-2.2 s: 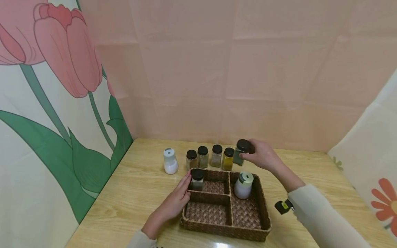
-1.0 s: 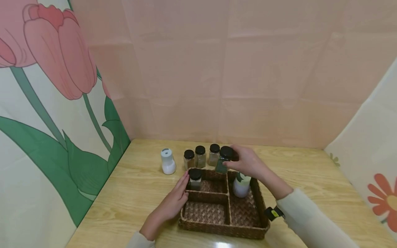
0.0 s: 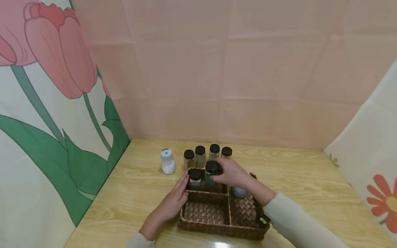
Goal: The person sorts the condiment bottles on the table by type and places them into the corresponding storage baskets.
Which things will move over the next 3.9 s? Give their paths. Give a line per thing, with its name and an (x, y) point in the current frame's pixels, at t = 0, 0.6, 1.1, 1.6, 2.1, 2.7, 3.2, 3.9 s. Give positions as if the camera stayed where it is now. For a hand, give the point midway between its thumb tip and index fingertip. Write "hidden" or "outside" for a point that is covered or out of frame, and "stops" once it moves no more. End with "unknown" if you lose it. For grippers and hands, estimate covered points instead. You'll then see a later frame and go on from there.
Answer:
black-lidded jar of green herbs: (211, 174) (209, 178) (208, 179) stops
right hand: (221, 172) (219, 179) (220, 180) (219, 181) (217, 182) (216, 183) (218, 175) (228, 164)

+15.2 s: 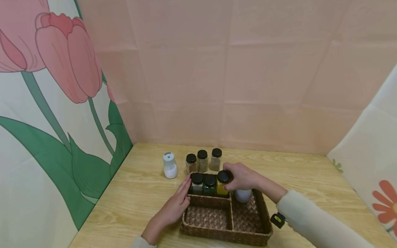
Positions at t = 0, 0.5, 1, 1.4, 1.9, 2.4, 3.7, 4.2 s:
right hand: (235, 183) (234, 185) (233, 185) (231, 187) (231, 188) (231, 189) (230, 174) (236, 158)

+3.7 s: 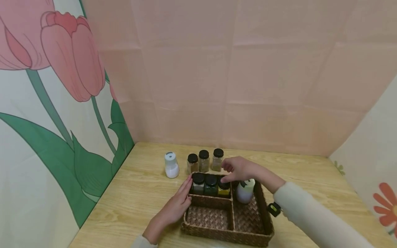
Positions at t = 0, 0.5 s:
right hand: (231, 174) (238, 158)

